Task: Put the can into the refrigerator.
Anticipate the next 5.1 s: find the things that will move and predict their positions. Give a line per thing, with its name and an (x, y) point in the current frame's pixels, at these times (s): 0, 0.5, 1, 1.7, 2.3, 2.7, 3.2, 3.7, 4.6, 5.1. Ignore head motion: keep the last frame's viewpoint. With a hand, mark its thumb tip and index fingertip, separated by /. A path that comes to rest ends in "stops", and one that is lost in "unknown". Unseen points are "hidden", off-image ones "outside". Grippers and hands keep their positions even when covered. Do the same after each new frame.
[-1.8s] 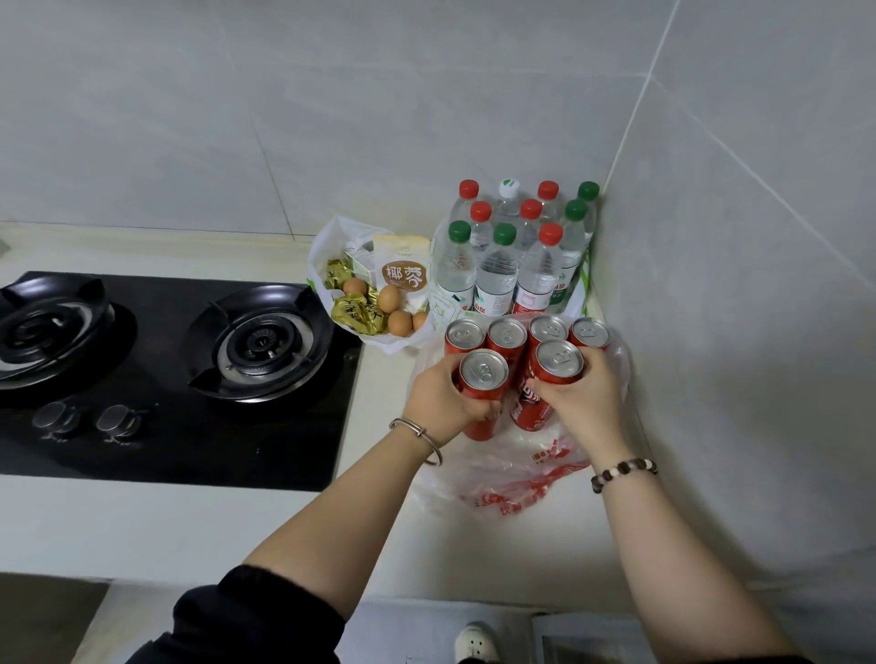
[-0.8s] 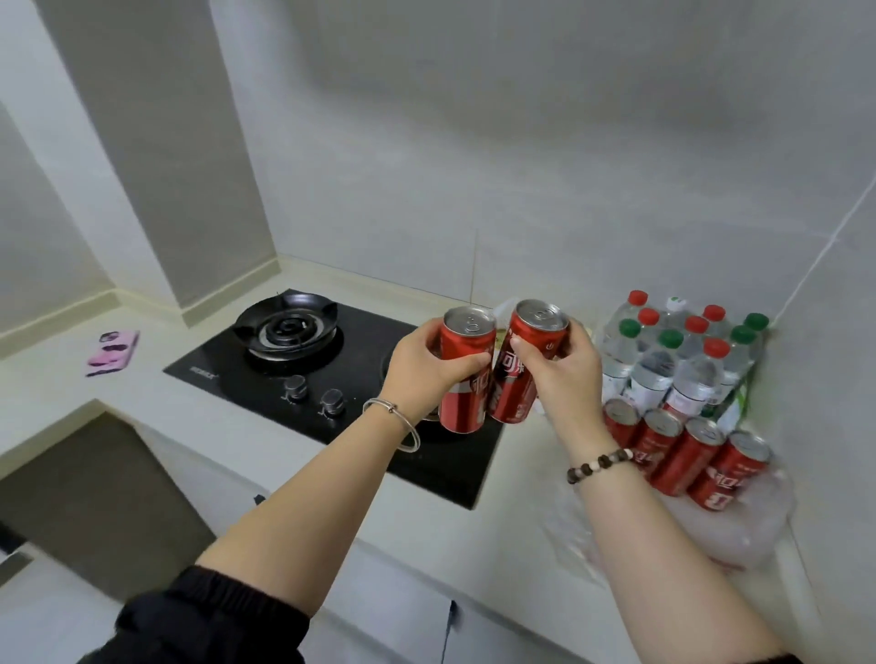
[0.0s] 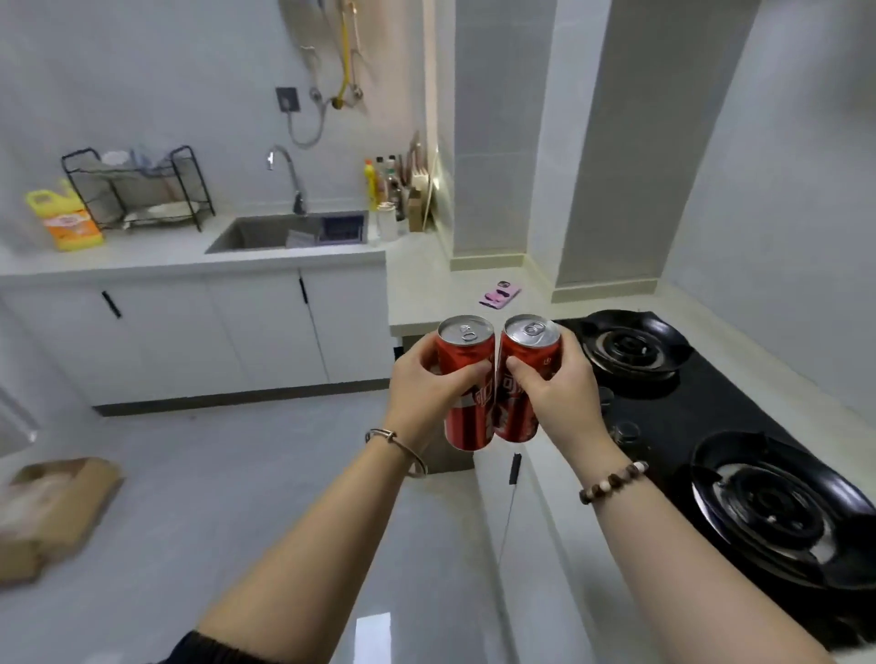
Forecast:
red cola can: (467, 383) outside outside hidden hidden hidden hidden hidden hidden hidden
red cola can: (523, 378) (26, 453) outside hidden hidden hidden hidden hidden hidden hidden
left hand: (491, 363)/(472, 335) outside outside unknown
right hand: (506, 357)/(525, 327) outside/(13, 386) outside unknown

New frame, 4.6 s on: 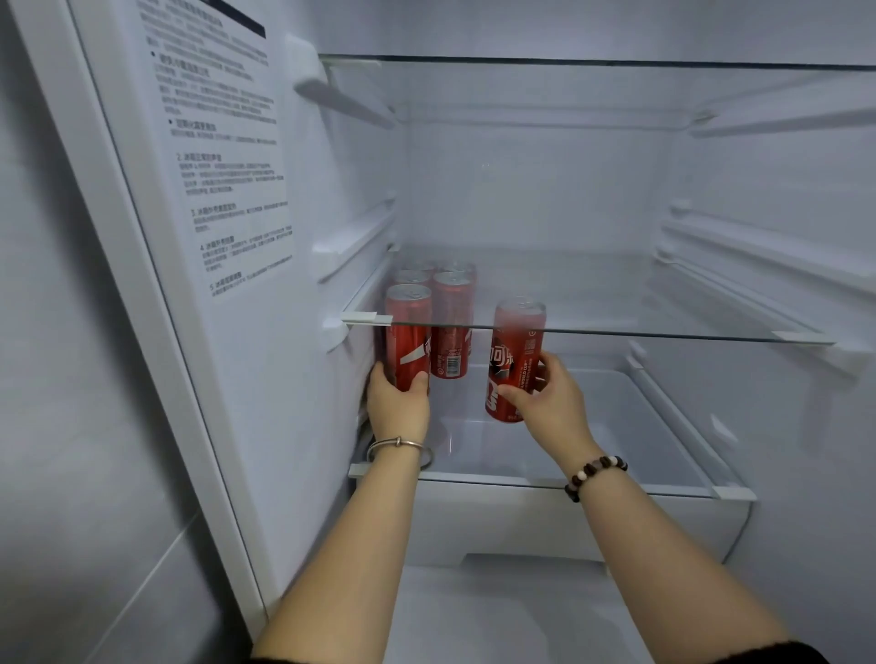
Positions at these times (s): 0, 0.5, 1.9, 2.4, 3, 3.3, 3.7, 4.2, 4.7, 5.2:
red cola can: (513, 360) (466, 347) (440, 344) stops
left hand: (424, 372)/(397, 357) (423, 386)/(419, 367) (505, 417)/(497, 376) (658, 616)/(668, 552) unknown
right hand: (497, 380)/(525, 344) (452, 367)/(478, 347) (559, 410)/(572, 387) (731, 649)/(758, 607) unknown

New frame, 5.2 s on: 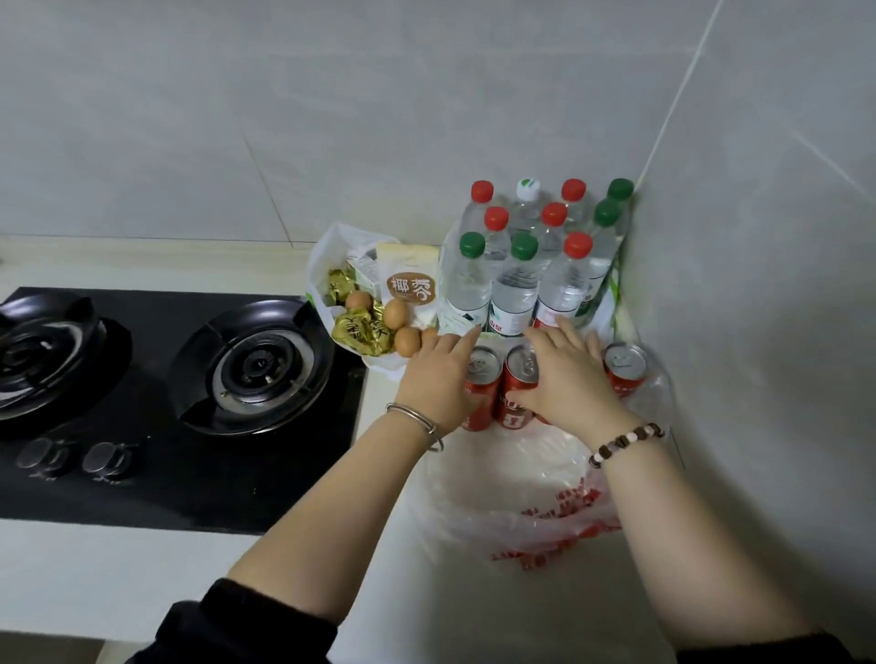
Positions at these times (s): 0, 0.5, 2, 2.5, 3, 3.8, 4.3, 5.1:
left hand: (485, 390)/(475, 319) (482, 397)/(482, 351) unknown
right hand: (504, 387)/(524, 317) (507, 398)/(525, 351) unknown

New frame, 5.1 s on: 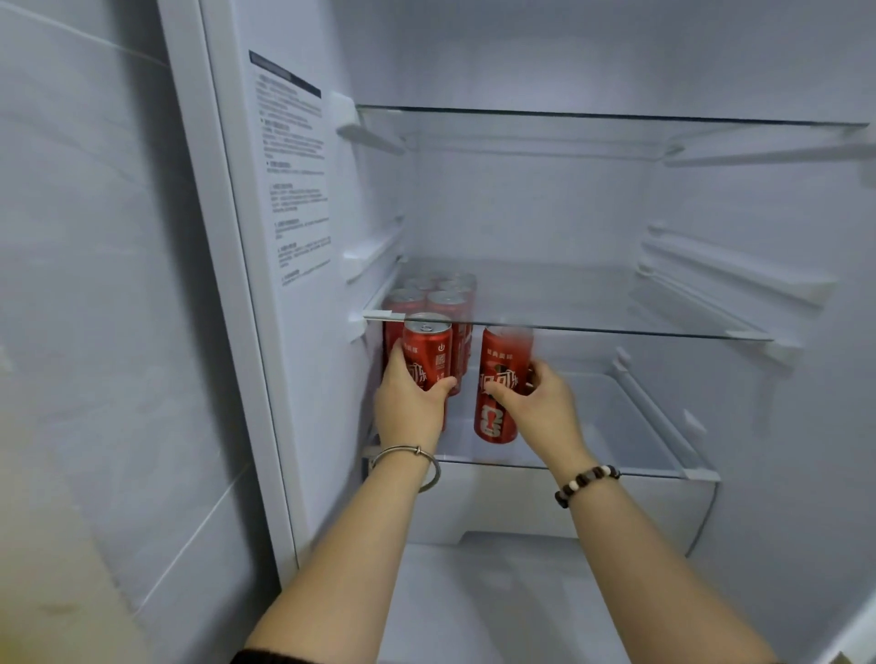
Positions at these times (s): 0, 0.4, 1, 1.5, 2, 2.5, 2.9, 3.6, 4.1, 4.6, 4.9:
red cola can: (427, 370) (419, 365) (412, 361) (404, 361) stops
red cola can: (502, 383) (499, 382) (464, 369) (448, 364) stops
left hand: (457, 378)/(412, 337) (429, 403)/(395, 371) (410, 394)/(395, 364) (399, 406)/(388, 359) (452, 383)/(389, 338) (458, 375)/(380, 334) (457, 374)/(380, 332) (459, 375)/(379, 332) (457, 379)/(380, 336) (514, 452)/(497, 394) (598, 562)/(597, 492)
right hand: (486, 381)/(506, 360) (489, 411)/(502, 388) (456, 397)/(470, 377) (440, 396)/(462, 383) (463, 389)/(465, 372) (467, 318)/(441, 331) (470, 334)/(477, 332) (479, 301)/(455, 322) (490, 346)/(476, 359) (578, 416)/(576, 398) (659, 546)/(673, 507)

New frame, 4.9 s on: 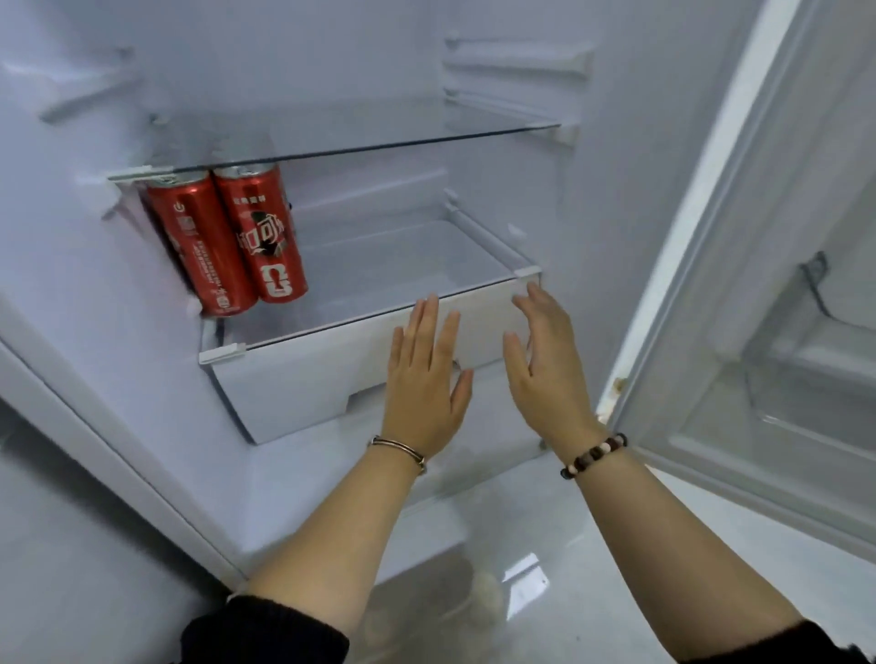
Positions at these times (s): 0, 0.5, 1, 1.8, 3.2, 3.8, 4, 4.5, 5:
left hand: (467, 364)/(452, 308) (699, 517)/(710, 451) outside unknown
right hand: (507, 328)/(513, 297) (780, 502)/(794, 451) unknown

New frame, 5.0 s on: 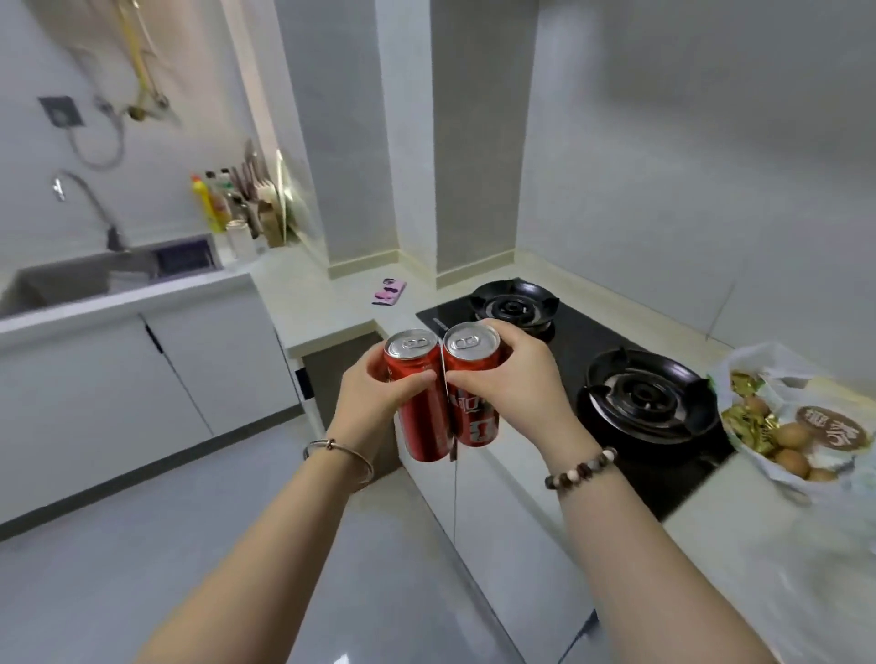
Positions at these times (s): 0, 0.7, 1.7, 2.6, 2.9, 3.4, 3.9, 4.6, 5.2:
red cola can: (419, 396) outside hidden hidden hidden hidden hidden hidden hidden
red cola can: (474, 385) outside hidden hidden hidden hidden hidden hidden hidden
left hand: (440, 375)/(419, 340) outside unknown
right hand: (447, 378)/(459, 330) outside unknown

